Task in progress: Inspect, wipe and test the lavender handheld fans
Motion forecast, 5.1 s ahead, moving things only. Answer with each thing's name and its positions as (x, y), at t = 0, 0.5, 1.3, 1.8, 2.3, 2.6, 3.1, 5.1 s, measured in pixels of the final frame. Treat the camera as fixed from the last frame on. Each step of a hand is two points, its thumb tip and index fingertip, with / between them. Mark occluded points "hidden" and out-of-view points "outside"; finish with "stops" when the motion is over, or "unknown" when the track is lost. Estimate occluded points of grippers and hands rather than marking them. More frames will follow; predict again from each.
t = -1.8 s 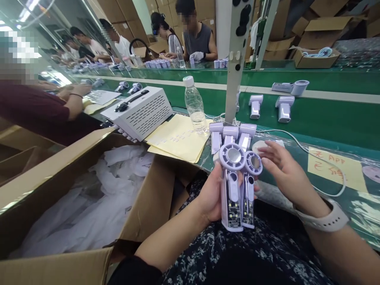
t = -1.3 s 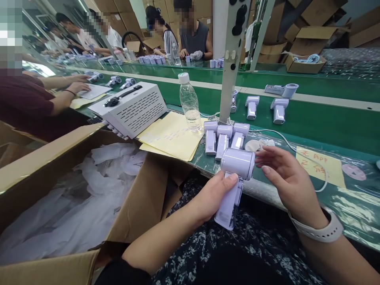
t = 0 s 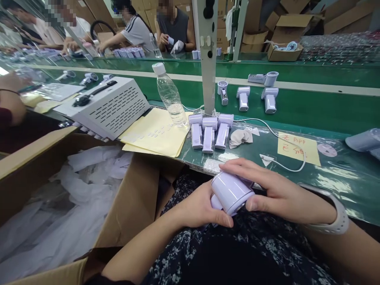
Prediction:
lavender handheld fan: (229, 195) (232, 210) (224, 202) (221, 194) (224, 198) (226, 200) (230, 201) (162, 158)
lavender handheld fan: hidden hidden (237, 213) (232, 209) (232, 212) hidden hidden (167, 152)
lavender handheld fan: (223, 92) (223, 92) (223, 92) (223, 92) (223, 92) (223, 92) (223, 92) (244, 93)
left hand: (240, 225)/(241, 183) (241, 252)/(237, 182) (224, 201)/(232, 211) (220, 185)/(234, 200) (231, 192)/(234, 209) (227, 193)/(243, 197) (230, 207)/(238, 195) (149, 145)/(176, 145)
right hand: (241, 211)/(217, 171) (242, 234)/(217, 187) (233, 205)/(217, 170) (224, 202)/(214, 167) (226, 204)/(220, 172) (228, 213)/(219, 172) (226, 215)/(219, 180) (241, 103)/(246, 106)

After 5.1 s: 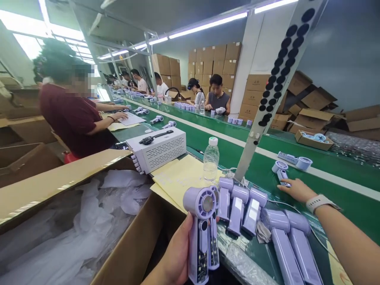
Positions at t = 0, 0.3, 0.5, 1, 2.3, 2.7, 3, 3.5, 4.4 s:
lavender handheld fan: (199, 230) (191, 228) (203, 229) (247, 263) outside outside outside outside outside
lavender handheld fan: (213, 234) (204, 236) (219, 234) hidden (236, 241) stops
lavender handheld fan: (281, 173) (289, 180) (323, 228) (329, 254) stops
left hand: (194, 211)/(213, 216) (185, 211)/(203, 215) (197, 207)/(216, 212) unknown
right hand: (277, 181)/(281, 184) (294, 189)/(290, 195) (335, 244)/(318, 236) (255, 282)/(250, 240) outside outside outside outside outside

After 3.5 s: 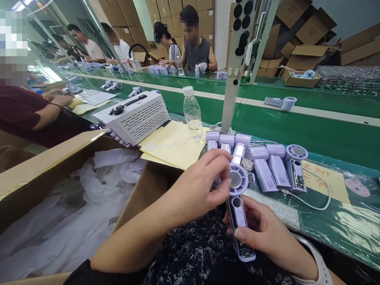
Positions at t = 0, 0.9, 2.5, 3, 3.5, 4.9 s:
lavender handheld fan: (238, 209) (238, 209) (227, 209) (224, 211) (229, 208) (279, 165)
white foam sleeve: hidden hidden hidden hidden (110, 195) (168, 173)
left hand: (229, 181)/(228, 186) (227, 179)/(229, 173) (123, 188)/(118, 184) (121, 185)/(116, 182) (134, 173)/(130, 169) (152, 165)/(147, 166)
right hand: (232, 233)/(223, 206) (232, 228)/(222, 204) (218, 218)/(221, 198) (218, 219)/(220, 202) (224, 215)/(222, 203) (259, 176)/(261, 168)

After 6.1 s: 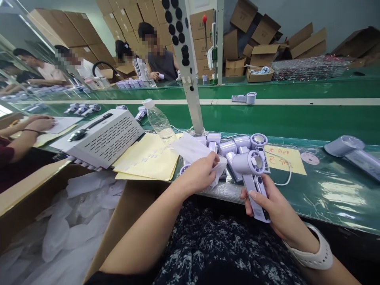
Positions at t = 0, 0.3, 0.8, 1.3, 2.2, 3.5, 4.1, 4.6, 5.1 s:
lavender handheld fan: (252, 182) (250, 183) (247, 179) (249, 183) (239, 196) (153, 208) hidden hidden hidden
lavender handheld fan: (243, 144) (243, 144) (243, 144) (243, 144) (243, 144) (243, 144) (246, 154) (254, 151) (202, 182)
lavender handheld fan: (260, 149) (260, 149) (260, 149) (260, 149) (260, 149) (260, 149) (261, 150) (273, 142) (225, 174)
white foam sleeve: (196, 153) (195, 151) (195, 152) (195, 152) (207, 147) (149, 211) hidden hidden hidden
left hand: (215, 170)/(219, 164) (217, 166)/(220, 169) (221, 171)/(225, 171) (222, 169)/(223, 173) (224, 180)/(244, 159) (161, 218)/(159, 215) unknown
right hand: (248, 186)/(248, 177) (246, 187)/(245, 177) (249, 183)/(243, 174) (245, 193)/(241, 177) (245, 198)/(220, 185) (264, 157)/(261, 157) (250, 162)/(256, 160) (259, 164)/(261, 157) (234, 198)/(230, 174)

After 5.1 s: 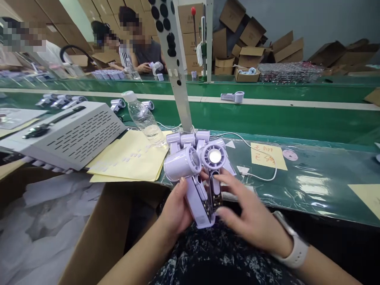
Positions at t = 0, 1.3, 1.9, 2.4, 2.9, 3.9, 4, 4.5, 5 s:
lavender handheld fan: (190, 182) (199, 208) (177, 169) (175, 173) (166, 178) (135, 177) (148, 183) (148, 187) (158, 188)
lavender handheld fan: (214, 173) (219, 188) (191, 155) (190, 157) (185, 160) (154, 156) (167, 162) (167, 167) (182, 172)
small white wiping cloth: (207, 160) (207, 160) (207, 160) (207, 160) (207, 160) (207, 160) (207, 160) (185, 173) (195, 182)
white charging cable: (270, 160) (235, 147) (232, 167) (226, 168) (227, 166) (254, 148) stops
left hand: (184, 174)/(202, 173) (198, 232)/(213, 216) (148, 162)/(188, 166) (144, 177)/(189, 172) (133, 176)/(179, 177) (88, 186)/(155, 174) (98, 187)/(163, 178) (109, 188)/(166, 184) (121, 189)/(177, 190)
right hand: (223, 197)/(218, 173) (242, 170)/(242, 172) (204, 206)/(210, 220) (206, 198)/(209, 213) (204, 199)/(213, 220) (232, 175)/(231, 177) (225, 163)/(223, 162) (191, 179)/(192, 181) (196, 190)/(201, 183)

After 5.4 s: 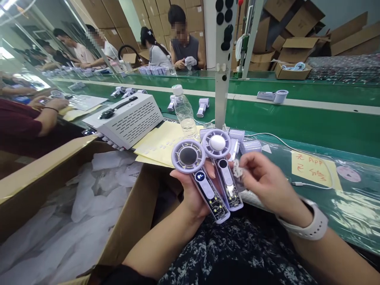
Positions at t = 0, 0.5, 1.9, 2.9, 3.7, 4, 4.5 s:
lavender handheld fan: (199, 177) (217, 172) (233, 179) (231, 174) (234, 176) (234, 175) (243, 184)
lavender handheld fan: (223, 165) (255, 162) (272, 180) (269, 178) (264, 180) (271, 179) (277, 192)
small white wiping cloth: (238, 170) hidden (251, 143) stops
left hand: (173, 170)/(213, 179) (221, 176)/(219, 160) (244, 188)/(243, 177) (244, 194)/(241, 173) (245, 193)/(241, 175) (250, 190)/(235, 173) (232, 173)/(233, 174)
right hand: (242, 170)/(243, 167) (250, 199)/(242, 169) (269, 187)/(259, 186) (266, 194)/(255, 187) (262, 195)/(251, 187) (276, 182)/(259, 183) (283, 179)/(266, 180)

